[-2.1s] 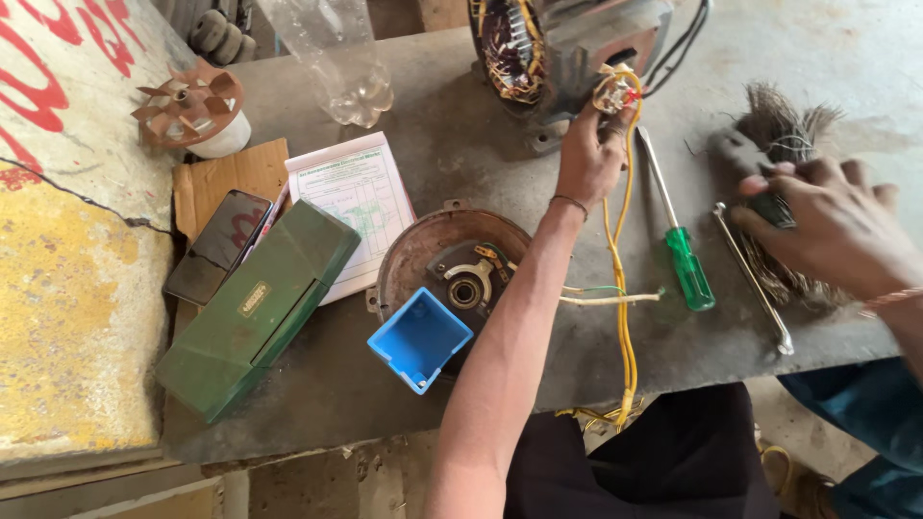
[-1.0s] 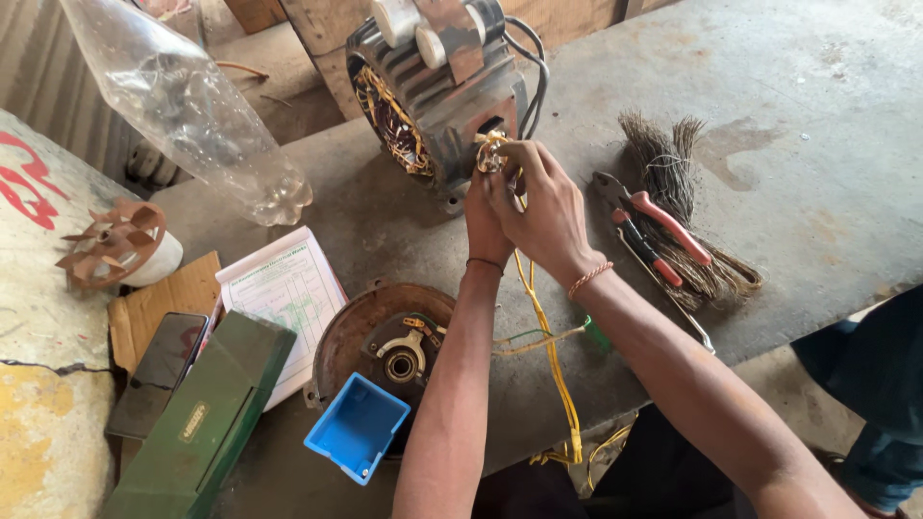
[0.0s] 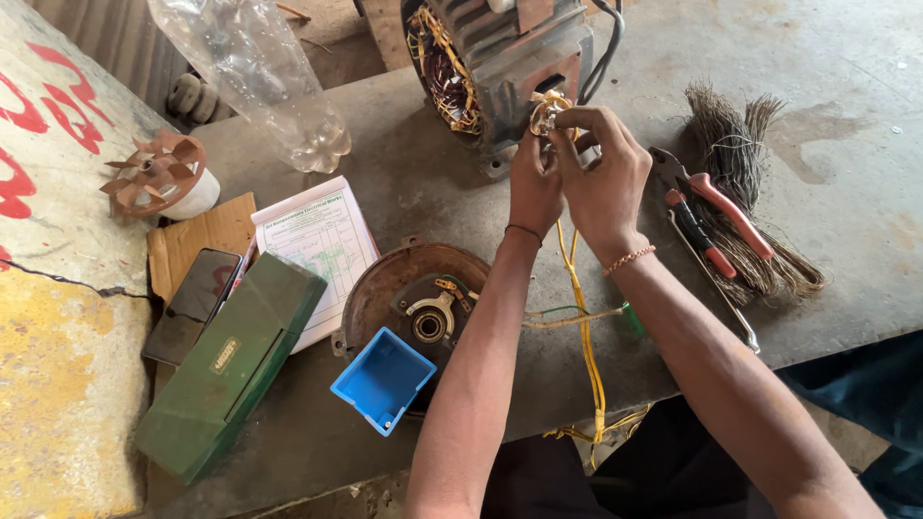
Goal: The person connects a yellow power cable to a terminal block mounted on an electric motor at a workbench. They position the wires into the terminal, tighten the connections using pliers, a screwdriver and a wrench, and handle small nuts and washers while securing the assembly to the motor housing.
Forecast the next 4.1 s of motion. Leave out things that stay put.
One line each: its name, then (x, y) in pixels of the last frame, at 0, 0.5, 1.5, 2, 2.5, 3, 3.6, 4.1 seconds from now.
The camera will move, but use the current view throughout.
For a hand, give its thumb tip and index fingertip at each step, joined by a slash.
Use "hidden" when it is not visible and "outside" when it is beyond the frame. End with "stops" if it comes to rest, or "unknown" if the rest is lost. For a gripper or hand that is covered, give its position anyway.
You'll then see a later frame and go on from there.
white terminal block with wires: (548, 115) (539, 123) (527, 125) (541, 128) (542, 126) (546, 122) (550, 125) (557, 120)
silver ring wrench: (712, 278) (712, 278) (712, 278) (712, 278) (712, 278) (720, 271) (730, 261) (756, 252)
green-handled screwdriver: (627, 308) (627, 308) (627, 308) (627, 308) (627, 308) (642, 240) (655, 234) (655, 234)
left hand: (561, 144)/(555, 116) (549, 154)/(545, 118) (545, 150)/(540, 121) (559, 141)/(549, 112) (562, 137)/(553, 118) (569, 129)/(568, 127) (579, 134)/(570, 124) (586, 129)/(579, 118)
right hand: (554, 132)/(563, 117) (547, 145)/(536, 144) (531, 128)/(543, 120) (562, 125)/(560, 118) (561, 138)/(551, 133) (646, 270)/(658, 244) (741, 257)/(736, 232) (798, 246)/(752, 248)

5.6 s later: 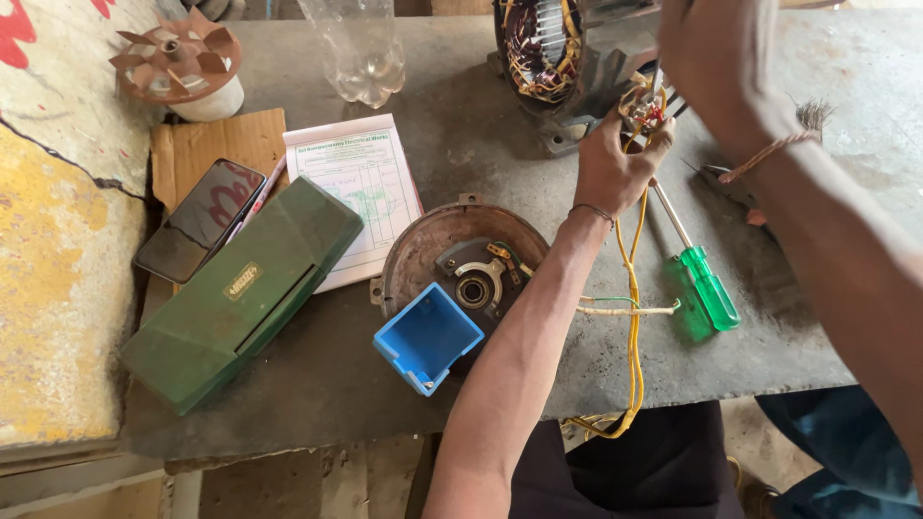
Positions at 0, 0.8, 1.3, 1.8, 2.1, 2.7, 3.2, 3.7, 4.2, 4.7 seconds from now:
silver ring wrench: (659, 69) (610, 106) (642, 176) (773, 210) (832, 218) (723, 52) (681, 56) (602, 169) (716, 45) (668, 59)
left hand: (675, 127)/(652, 91) (665, 124)/(656, 111) (664, 129)/(661, 118) (689, 123)/(671, 114) (694, 118)/(675, 105) (684, 120)/(663, 109) (682, 123)/(655, 84) (669, 148)/(656, 113) (687, 125)/(663, 96) (685, 125)/(661, 102)
right hand: (659, 1)/outside (599, 123)/(602, 94) (643, 149)/(642, 67) (762, 168)/(748, 161) (771, 173)/(752, 155) (704, 10)/(701, 63) (690, 19)/(681, 49) (666, 148)/(641, 119) (741, 11)/(715, 49) (680, 23)/(675, 46)

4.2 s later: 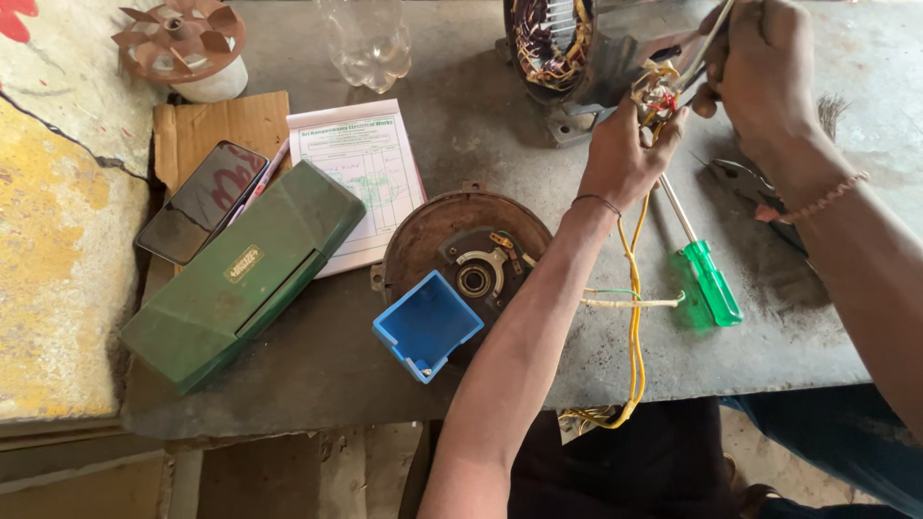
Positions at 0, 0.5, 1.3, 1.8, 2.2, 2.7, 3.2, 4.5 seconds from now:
white terminal block with wires: (658, 102) (655, 96) (660, 97) (663, 93) (661, 107) (667, 103) (685, 88) (720, 94)
yellow power cable: (636, 281) (635, 272) (636, 277) (639, 277) (641, 274) (641, 276) (648, 269) (683, 288)
silver ring wrench: (712, 32) (683, 43) (700, 133) (709, 179) stops
left hand: (684, 118)/(661, 87) (683, 118)/(658, 93) (691, 115)/(664, 108) (678, 133)/(661, 98) (685, 124)/(659, 86) (687, 125)/(659, 99) (695, 115)/(675, 98) (709, 103)/(709, 87)
right hand: outside/(715, 38) (678, 9)/(672, 33) (759, 127)/(760, 133) (679, 80)/(691, 80) (678, 87)/(685, 77) (693, 93)/(694, 80) (728, 85)/(753, 70) (806, 90)/(735, 106)

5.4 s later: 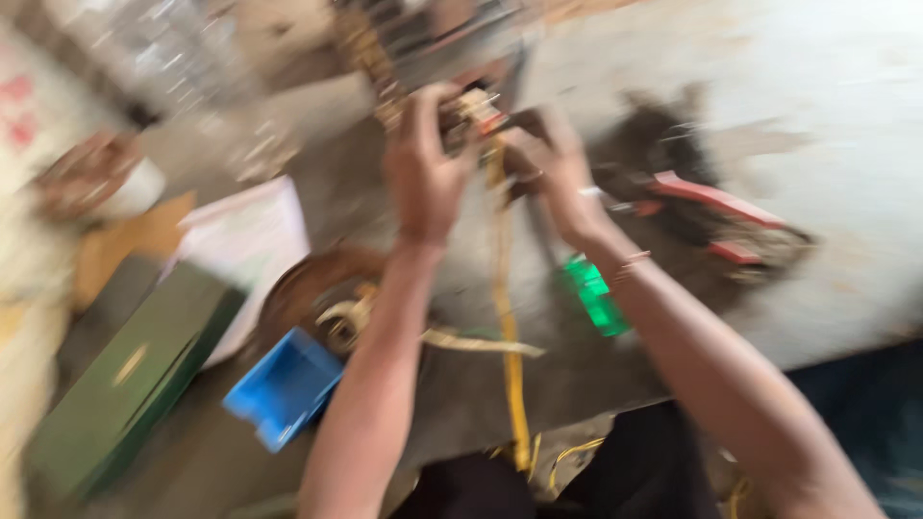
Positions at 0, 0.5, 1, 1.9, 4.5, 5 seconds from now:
white terminal block with wires: (479, 111) (492, 121) (492, 126) (488, 122) hidden (479, 130)
yellow power cable: (505, 310) (503, 298) (503, 298) (506, 310) (501, 349) (499, 305)
left hand: (477, 123)/(456, 94) (485, 122)/(466, 112) (480, 131)/(470, 118) (484, 127)/(471, 109) (487, 127)/(482, 107) (464, 128)/(456, 94)
right hand: (510, 132)/(506, 127) (502, 142)/(509, 145) (503, 148)/(516, 145) (499, 142)/(507, 138) (502, 142)/(488, 128) (502, 132)/(484, 125)

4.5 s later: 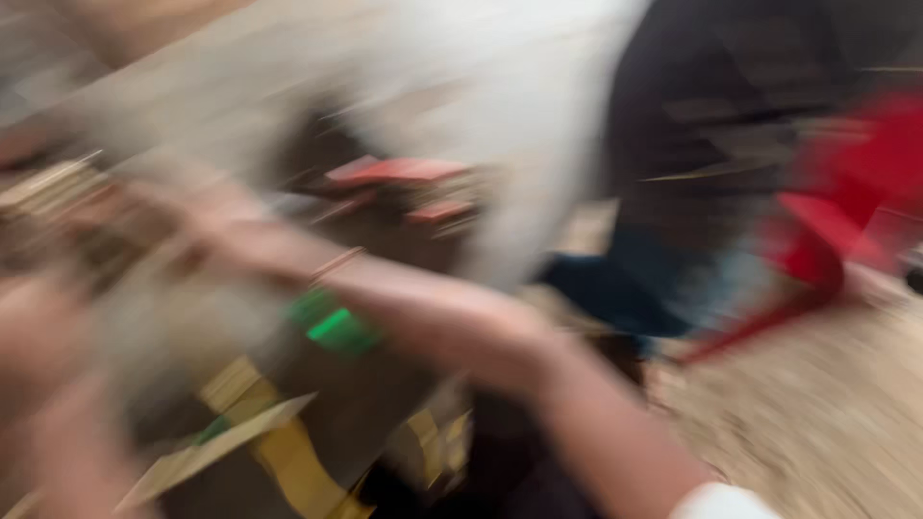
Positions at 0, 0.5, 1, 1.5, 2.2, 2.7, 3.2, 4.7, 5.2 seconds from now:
white terminal block with wires: hidden (66, 201) (86, 186) (75, 190) (55, 208) (78, 201) (52, 199) (48, 198) (50, 190)
yellow power cable: (267, 425) (228, 386) (243, 374) (245, 378) (244, 371) (234, 371) (208, 351) (214, 366) (236, 382)
left hand: (76, 194)/(44, 174) (32, 210)/outside (67, 202)/(20, 161) (48, 191)/outside (87, 216)/(66, 221) (83, 232)/(65, 212) (91, 215)/(63, 207) (90, 224)/(71, 220) unknown
right hand: (116, 203)/(99, 189) (110, 191)/(90, 188) (133, 187)/(112, 178) (126, 177)/(108, 185) (80, 165)/(90, 149) (109, 199)/(68, 168) (62, 205)/(30, 170) (69, 194)/(44, 170) (135, 223)/(126, 192)

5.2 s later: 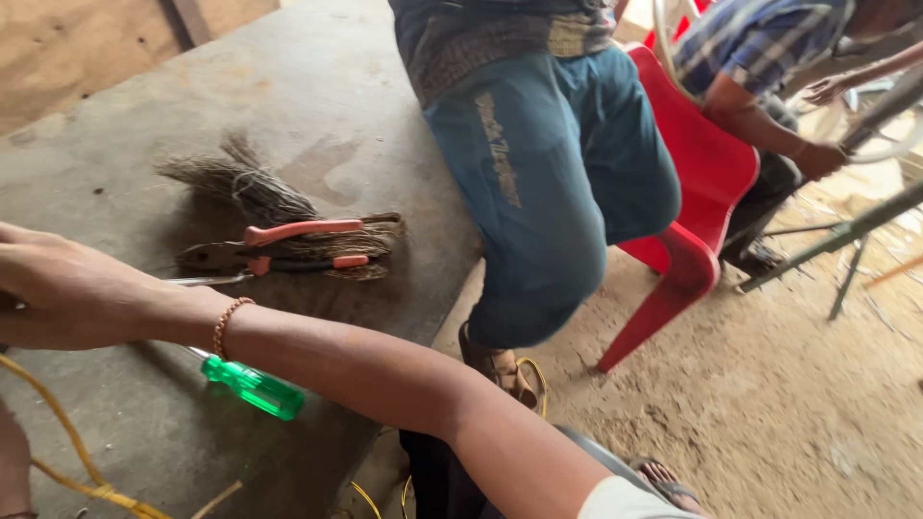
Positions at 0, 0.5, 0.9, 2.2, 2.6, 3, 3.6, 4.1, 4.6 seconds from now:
yellow power cable: (149, 481) (185, 493) (152, 466) (163, 465) (148, 473) (139, 478) (143, 492) outside (84, 489)

